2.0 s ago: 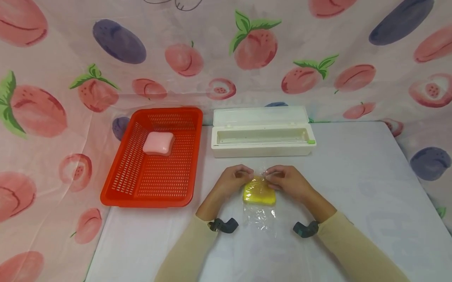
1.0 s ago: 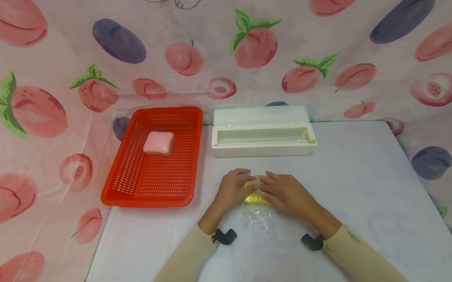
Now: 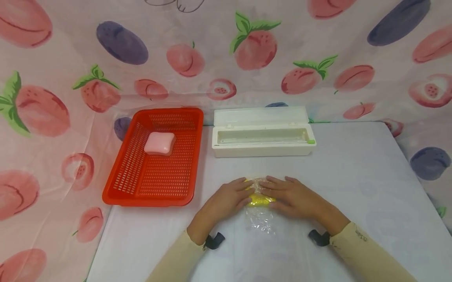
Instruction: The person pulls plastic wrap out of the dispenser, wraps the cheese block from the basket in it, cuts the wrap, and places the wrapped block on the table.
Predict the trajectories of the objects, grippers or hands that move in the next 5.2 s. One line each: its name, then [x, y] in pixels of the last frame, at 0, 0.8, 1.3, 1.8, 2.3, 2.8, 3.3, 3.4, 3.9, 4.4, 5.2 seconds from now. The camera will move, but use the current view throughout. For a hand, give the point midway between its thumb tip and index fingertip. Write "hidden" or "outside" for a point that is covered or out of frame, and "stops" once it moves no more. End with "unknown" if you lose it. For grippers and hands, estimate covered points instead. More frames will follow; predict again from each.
left hand: [254, 194] [255, 180] [251, 192] [248, 188] [249, 180] [252, 176] [255, 170] [256, 171] [256, 181] [256, 192] [257, 197]
right hand: [265, 198] [274, 193] [285, 179] [275, 181] [269, 178] [267, 175] [268, 170] [267, 171] [267, 180] [268, 191] [268, 195]

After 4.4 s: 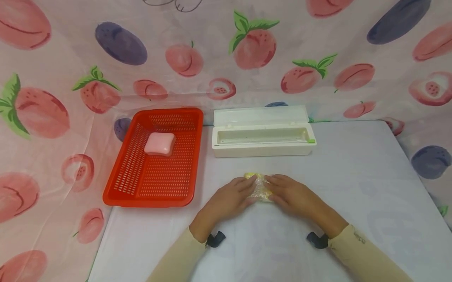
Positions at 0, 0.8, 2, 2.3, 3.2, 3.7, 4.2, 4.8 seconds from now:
yellow cheese block in plastic wrap: [259, 187] [259, 188] [260, 189] [260, 192] [261, 190] [275, 183] [321, 171] [348, 172]
left hand: [257, 192] [257, 197] [253, 194] [254, 188] [253, 180] [266, 176] [306, 171] [334, 173]
right hand: [268, 190] [268, 194] [268, 196] [267, 189] [267, 181] [282, 171] [328, 159] [360, 164]

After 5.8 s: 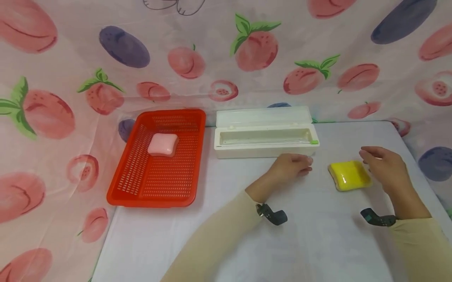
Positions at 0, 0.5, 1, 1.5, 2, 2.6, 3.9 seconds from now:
left hand: [311, 162] [259, 132] [253, 137] [257, 139] [252, 140] [258, 136] [250, 126]
right hand: [364, 148] [306, 131] [273, 139] [271, 135] [273, 130] [283, 137] [282, 130]

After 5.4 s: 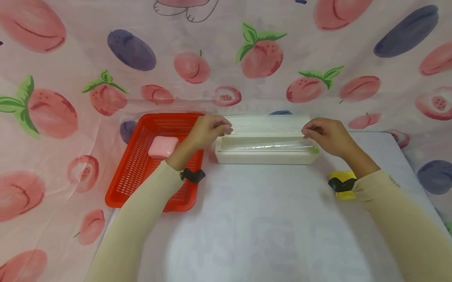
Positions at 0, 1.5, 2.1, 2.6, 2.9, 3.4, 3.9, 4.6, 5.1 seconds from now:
clear plastic wrap sheet: [267, 137] [270, 129] [269, 125] [268, 121] [268, 119] [268, 117] [267, 114] [268, 108] [267, 107]
left hand: [232, 128] [236, 113] [232, 108] [228, 104] [226, 101] [224, 95] [223, 87] [219, 79] [214, 73]
right hand: [304, 132] [312, 124] [312, 116] [313, 109] [312, 104] [313, 96] [317, 90] [322, 80] [322, 76]

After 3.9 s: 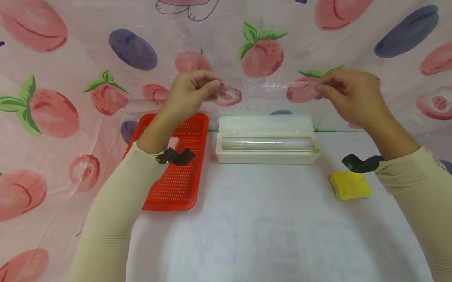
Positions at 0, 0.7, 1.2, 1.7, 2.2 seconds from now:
clear plastic wrap sheet: [268, 112] [269, 106] [268, 105] [269, 102] [271, 98]
left hand: [224, 85] [220, 77] [215, 72] [217, 62] [215, 51]
right hand: [318, 88] [323, 78] [323, 74] [327, 69] [333, 61]

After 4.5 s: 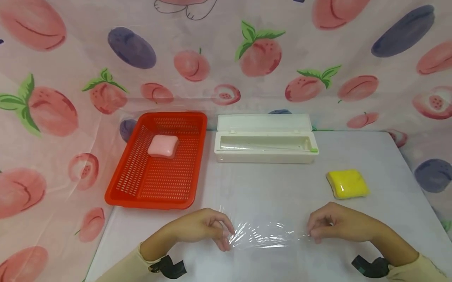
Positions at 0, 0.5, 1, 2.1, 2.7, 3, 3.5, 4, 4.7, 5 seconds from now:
left hand: [232, 235] [229, 236] [229, 233] [229, 244] [231, 244] [223, 238] [218, 233] [215, 230] stops
right hand: [312, 234] [303, 238] [299, 230] [305, 242] [308, 237] stops

